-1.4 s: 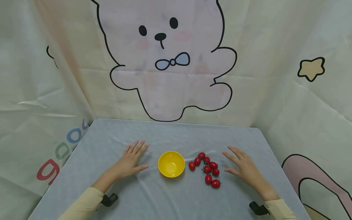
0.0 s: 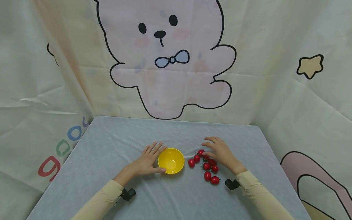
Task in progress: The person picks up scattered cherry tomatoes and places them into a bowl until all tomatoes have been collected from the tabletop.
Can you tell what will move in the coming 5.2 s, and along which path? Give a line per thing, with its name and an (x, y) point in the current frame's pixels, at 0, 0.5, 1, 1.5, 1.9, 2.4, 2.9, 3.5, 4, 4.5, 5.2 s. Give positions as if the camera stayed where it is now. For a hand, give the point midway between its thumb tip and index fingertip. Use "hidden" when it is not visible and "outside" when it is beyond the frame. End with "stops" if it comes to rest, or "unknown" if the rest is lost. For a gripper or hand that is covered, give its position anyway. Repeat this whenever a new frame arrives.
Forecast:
red cherry tomato: (201, 153) (201, 153) (201, 153) (200, 153) (200, 153) (202, 147) (197, 144) (188, 145) (178, 149) (174, 153) (171, 157)
right hand: (204, 151) (204, 153) (203, 154) (202, 155) (202, 156) (204, 151) (198, 147) (189, 148) (180, 152) (176, 156) (172, 159)

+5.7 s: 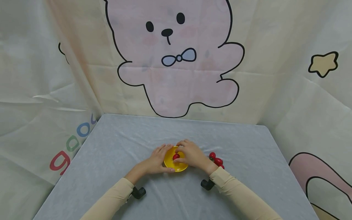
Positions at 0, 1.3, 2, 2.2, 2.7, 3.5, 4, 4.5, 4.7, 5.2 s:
red cherry tomato: (194, 163) (194, 163) (194, 163) (194, 163) (194, 163) (194, 162) (195, 161) (197, 154) (196, 151) (192, 149)
right hand: (176, 158) (189, 151) (198, 155) (198, 158) (197, 162) (196, 165) (197, 164) (199, 157) (199, 154) (195, 152)

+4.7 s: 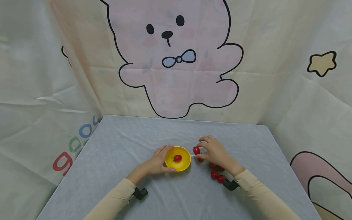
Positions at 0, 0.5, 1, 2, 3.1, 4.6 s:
red cherry tomato: (196, 150) (193, 148) (186, 151) (181, 159) (178, 165) (178, 165)
right hand: (199, 154) (195, 151) (188, 154) (183, 162) (186, 156) (202, 157)

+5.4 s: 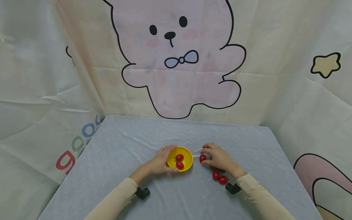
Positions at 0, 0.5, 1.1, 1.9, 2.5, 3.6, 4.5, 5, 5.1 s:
red cherry tomato: (203, 158) (204, 158) (203, 158) (202, 152) (196, 150) (186, 155) (185, 159) (184, 163) (184, 163)
right hand: (203, 159) (204, 161) (204, 160) (203, 155) (198, 153) (187, 157) (185, 161) (190, 154) (191, 153)

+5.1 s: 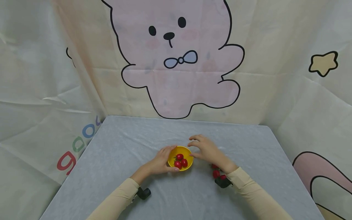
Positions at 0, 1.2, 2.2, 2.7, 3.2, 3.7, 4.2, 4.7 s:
red cherry tomato: (215, 155) (215, 155) (215, 155) (215, 155) (215, 155) (215, 155) (213, 151) (208, 150)
right hand: (191, 153) (213, 146) (217, 155) (218, 157) (217, 158) (217, 157) (215, 154) (209, 153)

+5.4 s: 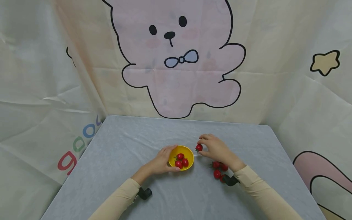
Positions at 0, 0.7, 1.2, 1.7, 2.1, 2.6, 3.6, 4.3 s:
red cherry tomato: (199, 147) (192, 149) (189, 151) (188, 152) (188, 154) (186, 156) stops
right hand: (201, 150) (194, 151) (190, 153) (189, 154) (189, 155) (191, 155) (208, 154) (214, 157)

